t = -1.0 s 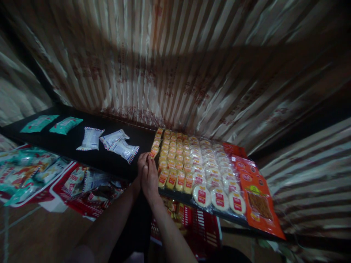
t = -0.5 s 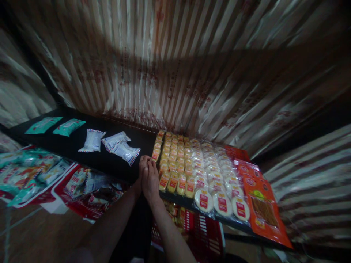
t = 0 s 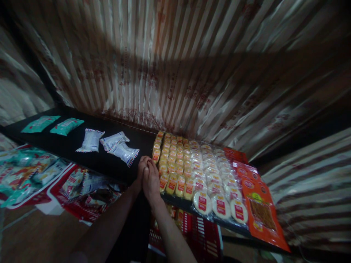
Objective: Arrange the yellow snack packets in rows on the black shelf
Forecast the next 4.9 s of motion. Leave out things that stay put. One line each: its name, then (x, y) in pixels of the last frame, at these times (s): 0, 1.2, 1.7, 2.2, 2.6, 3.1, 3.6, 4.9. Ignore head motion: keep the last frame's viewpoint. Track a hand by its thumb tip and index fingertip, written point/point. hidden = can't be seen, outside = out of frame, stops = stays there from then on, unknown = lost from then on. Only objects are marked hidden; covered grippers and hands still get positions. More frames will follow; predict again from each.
right hand: (148, 168)/(147, 160) (172, 159)/(174, 151) (173, 160)/(174, 151) (173, 159)/(174, 151) (173, 159)/(174, 151) (172, 160)/(174, 151) (172, 159)/(174, 151) (175, 160)/(173, 154)

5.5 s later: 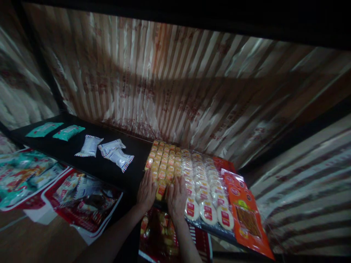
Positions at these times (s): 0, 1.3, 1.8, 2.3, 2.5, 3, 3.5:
left hand: (153, 184)/(151, 171) (156, 184)/(152, 171) (154, 185)/(152, 172) (148, 169)/(146, 161) (149, 166)/(150, 159) (148, 167)/(148, 160) (152, 201)/(158, 197)
right hand: (172, 186)/(175, 177) (164, 188)/(171, 179) (164, 188)/(172, 180) (164, 188)/(171, 179) (164, 188)/(171, 179) (164, 188)/(171, 179) (168, 195)/(173, 182)

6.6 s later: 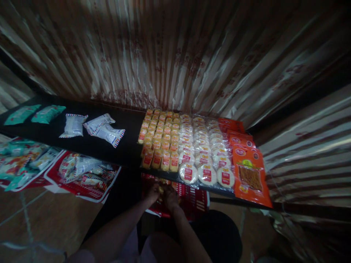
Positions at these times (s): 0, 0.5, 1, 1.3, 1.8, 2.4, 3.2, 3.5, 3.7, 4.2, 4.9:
yellow snack packet with red label: (161, 190) (160, 191) (160, 194) (160, 195) (159, 196) (156, 200) (157, 198) (157, 197) (155, 197) stops
left hand: (161, 192)/(161, 188) (158, 187)/(157, 187) (154, 190)/(154, 191) (154, 193)/(155, 190) (153, 192)/(153, 187) (155, 193)/(153, 189) (155, 192)/(152, 186) (155, 194)/(154, 187) (153, 197)/(155, 189) stops
right hand: (164, 194)/(161, 186) (162, 191)/(162, 184) (167, 193)/(167, 192) (167, 194)/(166, 189) (166, 200)/(168, 190) (162, 205)/(163, 201) (158, 206)/(161, 206) (157, 205)/(161, 202) (156, 205)/(159, 202) (158, 206)/(158, 197) (155, 205)/(156, 197)

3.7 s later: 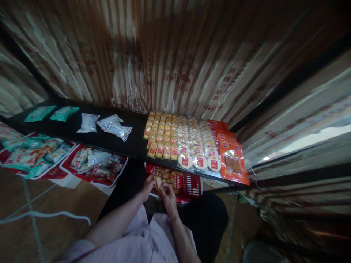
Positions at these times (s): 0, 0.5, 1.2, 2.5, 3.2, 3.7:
yellow snack packet with red label: (159, 183) (157, 183) (157, 182) (160, 181) (156, 170) (141, 150)
left hand: (157, 183)/(158, 177) (155, 183)/(158, 177) (156, 181)/(157, 179) (156, 181)/(158, 181) (152, 176)/(152, 171) (137, 155)/(138, 152)
right hand: (161, 187)/(162, 186) (162, 187)/(162, 182) (160, 187)/(159, 182) (162, 184)/(163, 181) (158, 179)/(158, 174) (142, 162)/(141, 156)

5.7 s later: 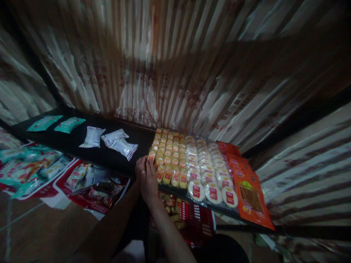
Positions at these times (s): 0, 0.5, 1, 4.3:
right hand: (144, 172)/(146, 161) (150, 174)/(151, 165) (153, 174)/(154, 163) unknown

